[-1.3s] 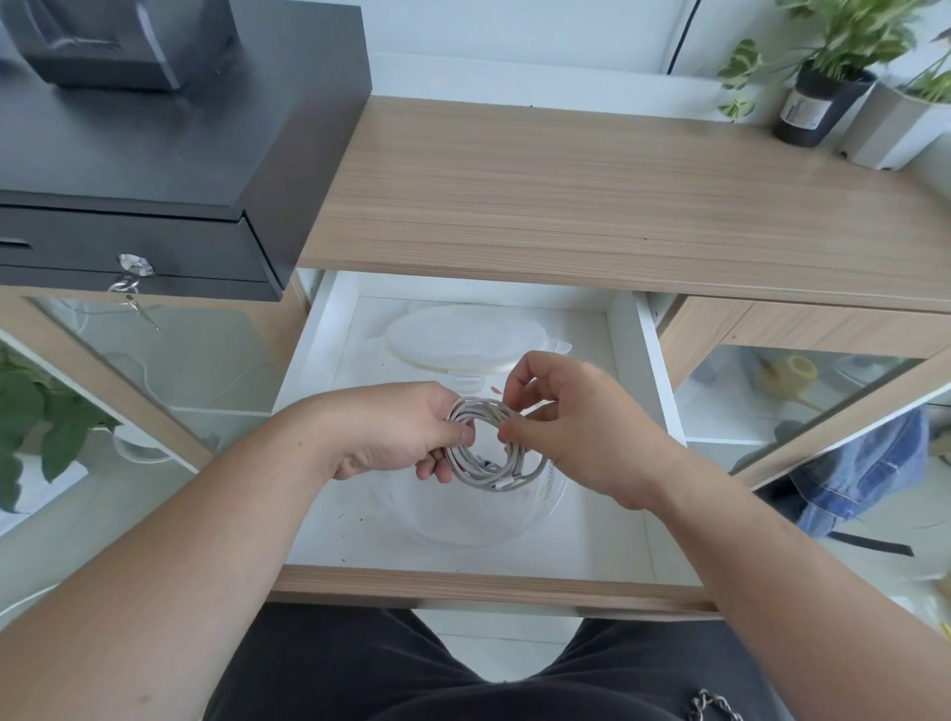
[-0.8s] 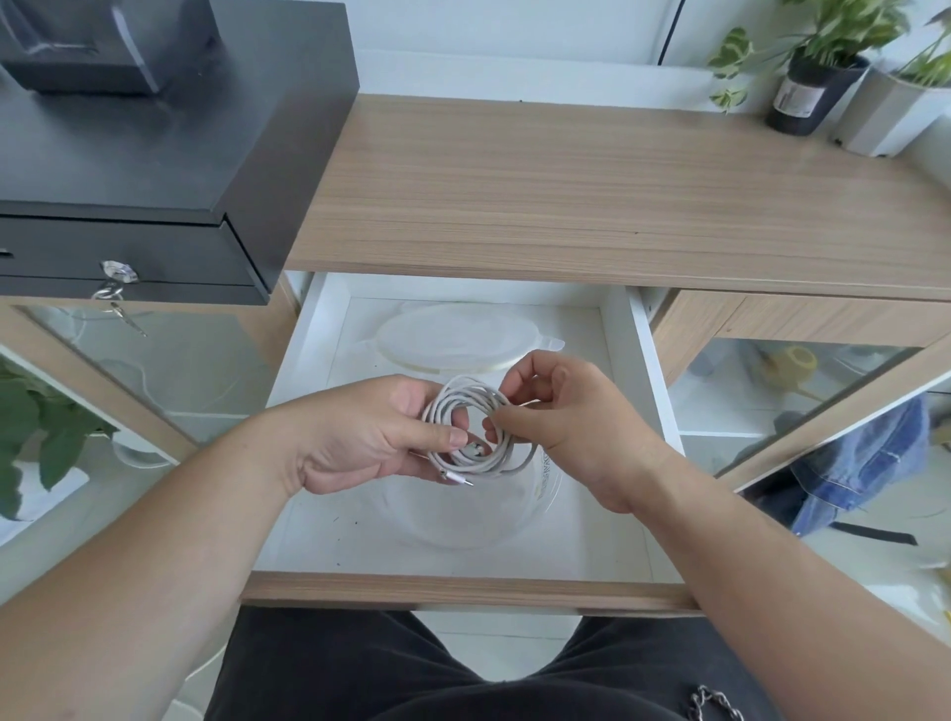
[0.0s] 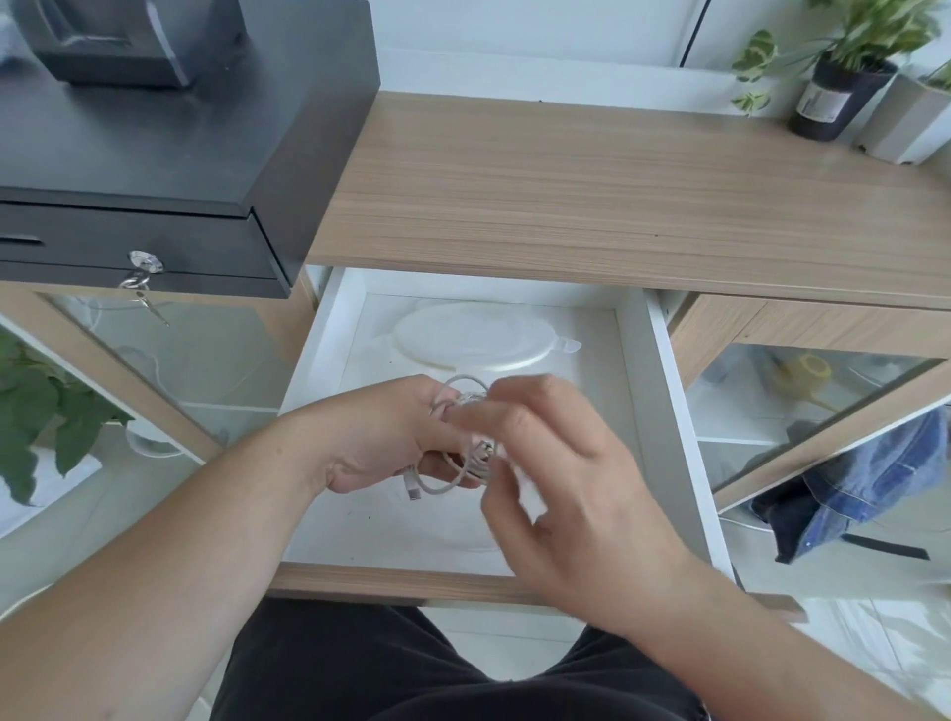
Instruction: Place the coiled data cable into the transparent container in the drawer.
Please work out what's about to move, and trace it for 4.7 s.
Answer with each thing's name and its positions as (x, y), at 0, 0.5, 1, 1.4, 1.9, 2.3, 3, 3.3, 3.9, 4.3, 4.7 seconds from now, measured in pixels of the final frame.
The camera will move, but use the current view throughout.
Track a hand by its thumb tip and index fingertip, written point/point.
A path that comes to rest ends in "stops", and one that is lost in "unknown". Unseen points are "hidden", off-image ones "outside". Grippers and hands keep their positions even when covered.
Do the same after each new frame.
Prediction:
coiled white data cable: (464, 439) (500, 421) (496, 394) (498, 384) (500, 384) (507, 358) (542, 365) (529, 407) (532, 405) (514, 430) (495, 468)
left hand: (480, 452)/(480, 456) (490, 414)/(510, 420) (479, 395)/(484, 412) (475, 392)/(504, 411) (477, 397)/(509, 424) (483, 388)/(500, 387) (488, 369)/(511, 388) (484, 393)/(499, 415) (522, 421)/(533, 446) (486, 431)/(472, 447) (474, 450)/(463, 456)
right hand: (508, 458)/(464, 420) (520, 429)/(514, 412) (471, 458)/(467, 465) (466, 437)/(475, 444) (489, 442)/(480, 449) (477, 426)/(482, 438) (552, 429)/(566, 440) (537, 383)/(501, 401) (502, 418)/(504, 408) (512, 447)/(517, 402) (516, 444)/(522, 454)

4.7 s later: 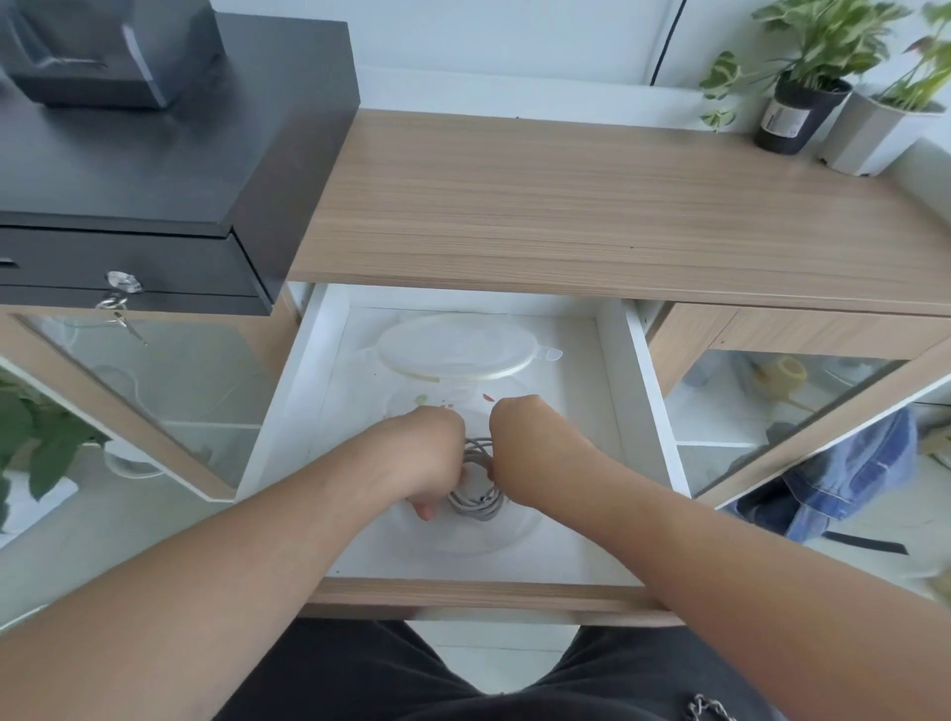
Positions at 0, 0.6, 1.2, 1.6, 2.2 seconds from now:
translucent round plastic lid: (458, 346) (458, 346) (458, 354) (456, 446) (465, 423)
transparent round container: (464, 479) (464, 479) (464, 479) (464, 479) (468, 437)
left hand: (460, 461)/(449, 468) (427, 447)/(392, 471) (408, 351)/(382, 363) (406, 463)/(372, 398) (411, 447)/(385, 409)
right hand: (501, 454)/(507, 465) (512, 411)/(514, 414) (537, 352)/(539, 364) (553, 443)/(564, 438) (554, 426)/(561, 413)

